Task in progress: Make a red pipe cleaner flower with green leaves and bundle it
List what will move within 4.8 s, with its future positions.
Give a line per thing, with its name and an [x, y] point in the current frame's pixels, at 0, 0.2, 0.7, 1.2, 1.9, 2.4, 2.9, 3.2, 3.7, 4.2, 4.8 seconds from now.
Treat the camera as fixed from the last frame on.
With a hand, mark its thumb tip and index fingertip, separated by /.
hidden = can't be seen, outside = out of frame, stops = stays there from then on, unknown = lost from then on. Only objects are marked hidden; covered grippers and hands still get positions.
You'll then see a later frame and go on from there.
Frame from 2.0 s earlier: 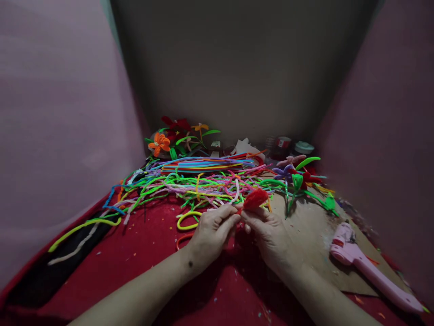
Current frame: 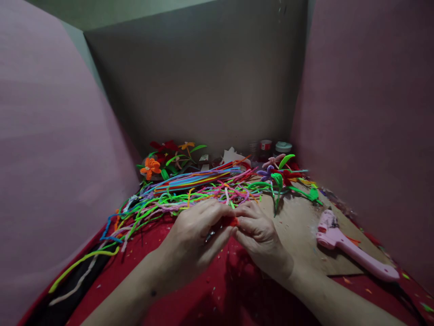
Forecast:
red pipe cleaner flower: [233, 221] [233, 216] [242, 199] [235, 199] [237, 201] [238, 203] [241, 202] [241, 203] [238, 202] stops
left hand: [233, 229]/[239, 223] [234, 224]/[236, 214] [237, 224]/[235, 223] [230, 217]/[229, 228] [234, 224]/[234, 233] [231, 221]/[233, 232] [235, 225]/[236, 235] [234, 224]/[234, 234] [228, 219]/[230, 228] [232, 229]/[235, 228] [231, 220]/[232, 228]
right hand: [231, 227]/[221, 234] [230, 224]/[225, 235] [235, 212]/[234, 210] [232, 215]/[232, 221] [233, 216]/[230, 214] [232, 216]/[229, 219] [233, 217]/[231, 217] [232, 217]/[229, 218] [233, 218]/[231, 222] [232, 217]/[230, 215] [232, 218]/[229, 222]

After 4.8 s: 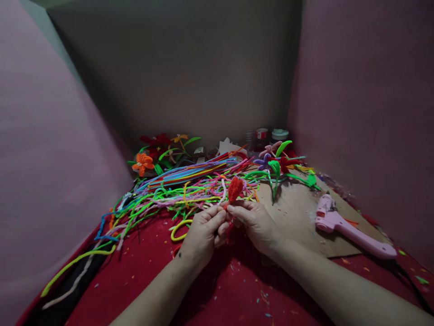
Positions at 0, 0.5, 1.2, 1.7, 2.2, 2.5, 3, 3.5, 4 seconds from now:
left hand: [228, 210]/[229, 218] [227, 211]/[229, 219] [235, 217]/[232, 219] [231, 217]/[231, 225] [227, 214]/[228, 220] [227, 215]/[231, 221] [223, 206]/[228, 218] [231, 219]/[232, 227] [226, 215]/[227, 225]

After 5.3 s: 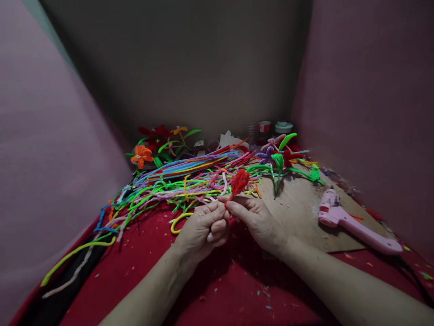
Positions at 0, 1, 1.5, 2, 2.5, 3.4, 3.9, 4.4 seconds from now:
left hand: [226, 207]/[227, 217] [230, 209]/[228, 222] [227, 206]/[228, 216] [227, 209]/[228, 218] [231, 216]/[232, 211] [227, 206]/[230, 217] [227, 206]/[230, 217] [232, 207]/[231, 218]
right hand: [229, 204]/[226, 217] [227, 207]/[220, 206] [230, 204]/[223, 204] [231, 204]/[226, 206] [230, 205]/[227, 204] [229, 202]/[226, 210] [229, 204]/[223, 206] [230, 201]/[227, 206]

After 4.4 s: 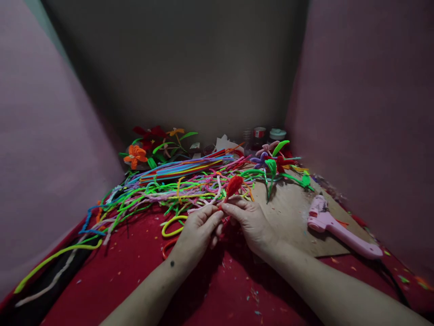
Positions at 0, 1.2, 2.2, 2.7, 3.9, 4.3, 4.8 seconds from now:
left hand: [225, 211]/[223, 222] [227, 219]/[229, 222] [227, 216]/[226, 224] [220, 209]/[221, 222] [217, 215]/[219, 218] [219, 211]/[219, 219] [223, 216]/[223, 220]

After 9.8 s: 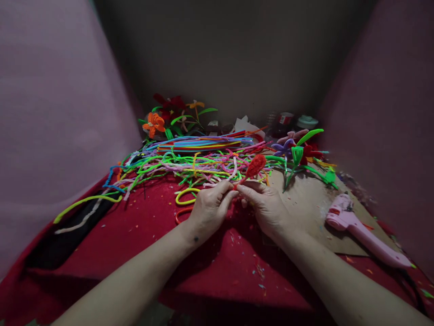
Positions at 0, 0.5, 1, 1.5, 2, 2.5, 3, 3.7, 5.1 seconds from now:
left hand: [238, 192]/[239, 198] [235, 187]/[234, 195] [237, 193]/[237, 198] [237, 190]/[235, 199] [239, 194]/[240, 196] [237, 189]/[235, 199] [240, 194]/[239, 199] [232, 202]/[237, 203] [237, 192]/[233, 200]

